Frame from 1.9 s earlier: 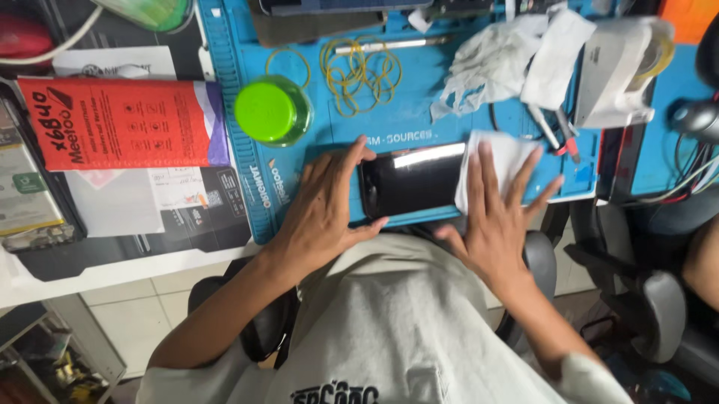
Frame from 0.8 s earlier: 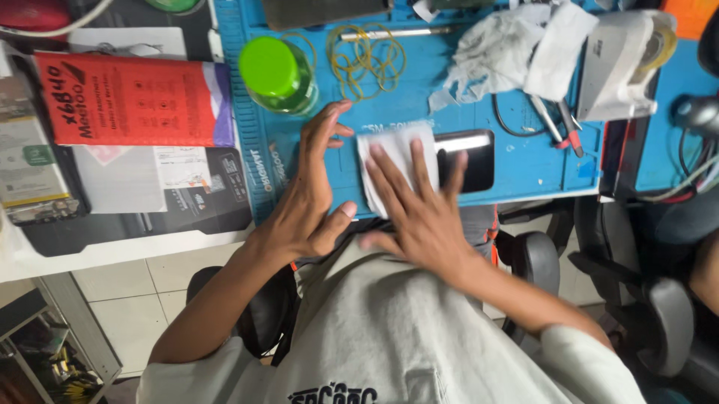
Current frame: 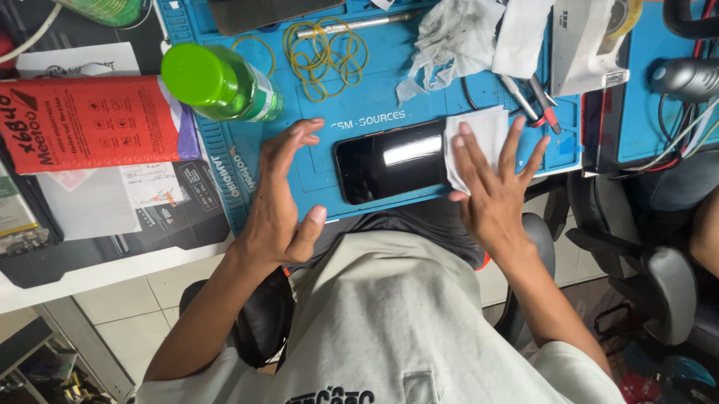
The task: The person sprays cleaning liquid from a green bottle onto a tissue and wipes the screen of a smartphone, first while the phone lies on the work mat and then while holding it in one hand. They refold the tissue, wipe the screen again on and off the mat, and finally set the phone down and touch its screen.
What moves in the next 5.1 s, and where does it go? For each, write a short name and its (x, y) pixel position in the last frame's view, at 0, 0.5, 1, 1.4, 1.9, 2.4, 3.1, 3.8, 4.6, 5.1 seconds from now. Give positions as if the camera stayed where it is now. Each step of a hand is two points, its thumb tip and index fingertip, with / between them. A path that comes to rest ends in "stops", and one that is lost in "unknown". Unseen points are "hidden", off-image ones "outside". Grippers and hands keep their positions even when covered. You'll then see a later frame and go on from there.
folded white tissue: (477, 148) (509, 142) (483, 153) (506, 151) (464, 133) (520, 134) (385, 171) (366, 165) (365, 164) (451, 145)
left hand: (327, 204)/(300, 127) (321, 205)/(291, 130) (313, 202)/(283, 128) (311, 205)/(284, 130) (313, 203)/(287, 132) (310, 198)/(286, 127) (341, 169)/(325, 117) (307, 145)/(311, 113) (315, 144)/(311, 109) (316, 141)/(313, 105)
right hand: (442, 187)/(457, 136) (471, 175)/(469, 129) (450, 189)/(446, 145) (469, 180)/(469, 136) (439, 163)/(433, 121) (508, 163)/(504, 119) (404, 202)/(414, 169) (324, 238)/(343, 156) (326, 222)/(341, 153) (395, 204)/(432, 129)

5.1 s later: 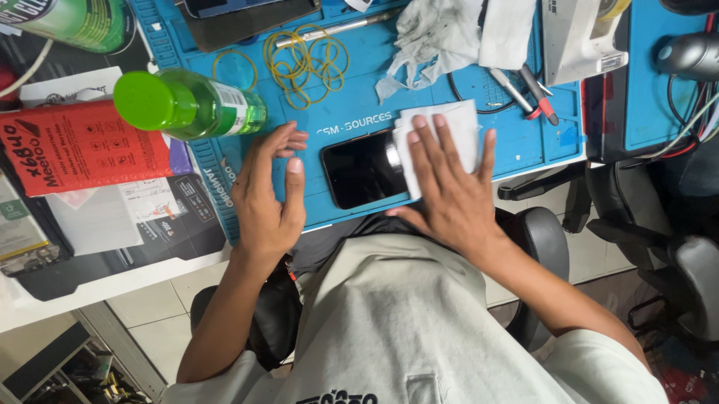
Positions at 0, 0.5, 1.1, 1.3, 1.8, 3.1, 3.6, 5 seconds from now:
black smartphone with orange frame: (391, 165) (391, 165) (438, 181) (467, 151) (452, 172) (410, 144) (395, 143) (404, 162)
folded white tissue: (438, 147) (484, 146) (557, 132) (570, 119) (548, 84) outside (436, 95) (398, 119)
left hand: (299, 155)/(293, 120) (357, 217)/(325, 121) (464, 241)/(419, 137) (522, 198)/(449, 71) (420, 126)/(489, 96) (361, 129)/(420, 44) (355, 106)/(424, 29) (332, 128)/(411, 69)
right hand: (387, 209)/(417, 132) (437, 197)/(470, 133) (639, 160)/(591, 104) (665, 150)/(611, 89) (569, 188)/(551, 102) outside (464, 178)/(433, 133) (442, 222)/(392, 153)

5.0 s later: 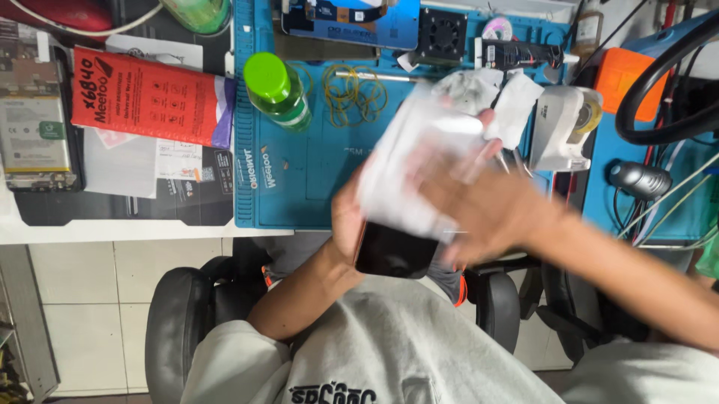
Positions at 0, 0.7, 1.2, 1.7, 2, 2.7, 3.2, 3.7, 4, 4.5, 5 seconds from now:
black smartphone with orange frame: (418, 193) (429, 189) (424, 161) (433, 168) (413, 148) (417, 163) (408, 158) (414, 160) (409, 163) (413, 173) (402, 163)
folded white tissue: (413, 163) (488, 113) (445, 279) (503, 74) (404, 203) (430, 97) (499, 209) (377, 170) (426, 295) (436, 77) (456, 255)
left hand: (374, 147)/(443, 124) (399, 139)/(464, 146) (379, 125)/(452, 64) (384, 126)/(456, 117) (369, 114)/(423, 86) (387, 123)/(435, 98) (381, 116)/(436, 76) (386, 115)/(428, 88) (381, 122)/(438, 75) (382, 139)/(435, 125) (370, 117)/(427, 71)
right hand: (429, 259)/(400, 189) (483, 230)/(487, 147) (460, 302)/(452, 287) (531, 135)/(525, 96) (436, 237)/(402, 211) (466, 143)/(439, 108) (560, 201)/(527, 176) (393, 218)/(367, 180) (483, 280)/(433, 259) (478, 141)/(447, 95) (508, 229)/(459, 219)

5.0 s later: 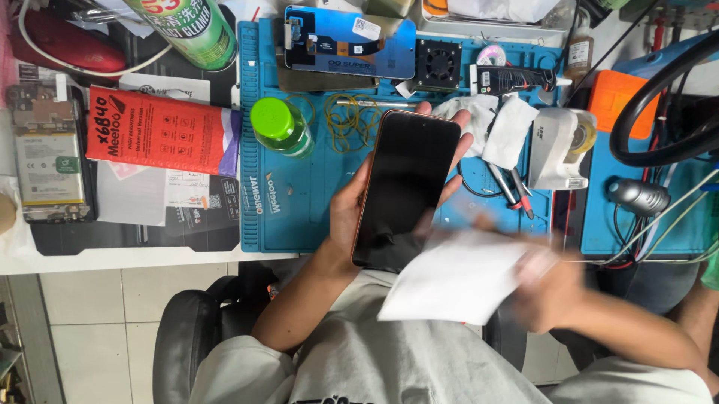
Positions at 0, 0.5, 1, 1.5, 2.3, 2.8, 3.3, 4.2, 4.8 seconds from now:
black smartphone with orange frame: (406, 191) (411, 194) (408, 189) (406, 181) (403, 184) (399, 176) (401, 181) (415, 189) (400, 186)
folded white tissue: (461, 278) (396, 148) (545, 132) (403, 211) (446, 124) (499, 216) (414, 139) (434, 109) (515, 229)
left hand: (374, 148)/(428, 101) (375, 155)/(405, 126) (382, 144)/(435, 105) (371, 143)/(422, 102) (370, 145)/(416, 125) (361, 133)/(414, 86) (366, 137)/(416, 110) (382, 156)/(429, 135) (363, 144)/(422, 97)
right hand: (512, 253)/(463, 242) (412, 205)/(386, 164) (612, 143)/(631, 129) (424, 243)/(393, 218) (470, 176)/(436, 130) (571, 212)/(526, 177) (433, 201)/(398, 153) (465, 163)/(431, 109) (593, 208)/(504, 162)

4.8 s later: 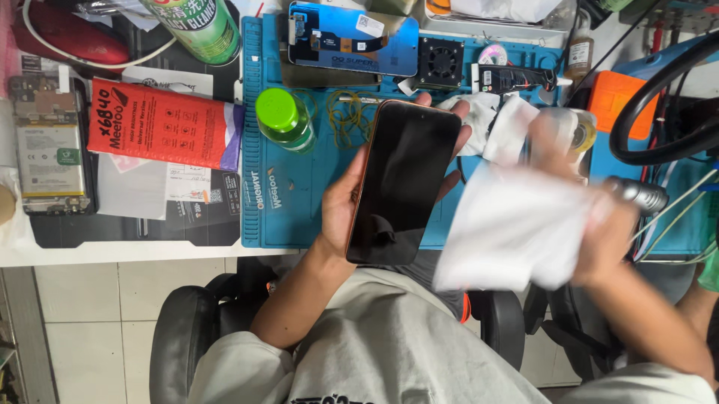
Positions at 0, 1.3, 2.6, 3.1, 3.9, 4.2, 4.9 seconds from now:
black smartphone with orange frame: (402, 183) (402, 186) (414, 195) (414, 185) (420, 172) (422, 172) (417, 176)
folded white tissue: (517, 228) (571, 75) (427, 137) (404, 184) (387, 260) (384, 273) (625, 110)
left hand: (366, 140)/(425, 95) (360, 144)/(422, 96) (365, 160)/(401, 141) (361, 139)/(428, 122) (343, 128)/(441, 82) (351, 138)/(425, 127) (349, 142)/(422, 77)
right hand: (595, 207)/(506, 161) (658, 96)/(620, 89) (439, 239)/(413, 134) (422, 275)/(387, 182) (397, 269)/(367, 260) (406, 282)/(368, 270) (624, 129)/(606, 104)

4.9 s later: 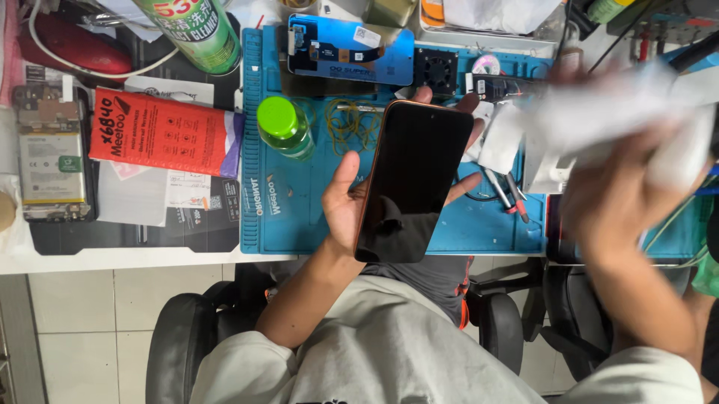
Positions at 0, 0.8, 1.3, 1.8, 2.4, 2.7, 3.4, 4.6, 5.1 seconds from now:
black smartphone with orange frame: (413, 182) (415, 211) (407, 207) (401, 180) (406, 163) (399, 156) (371, 149) (379, 167) (406, 189)
folded white tissue: (612, 118) (433, 131) (418, 172) (388, 237) (388, 339) (441, 304) (408, 284) (492, 190) (459, 234)
left hand: (347, 149)/(418, 87) (360, 146)/(448, 151) (358, 142)/(430, 127) (351, 135)/(408, 82) (350, 141)/(403, 49) (340, 135)/(391, 36) (322, 131)/(349, 35) (320, 167)/(365, 47) (348, 139)/(415, 85)
right hand: (613, 136)/(594, 112) (455, 183)/(412, 119) (435, 256)/(398, 170) (399, 245)/(369, 243) (389, 329)/(368, 318) (439, 290)/(435, 268) (403, 295)/(393, 274) (528, 193)/(509, 167) (451, 262)/(441, 232)

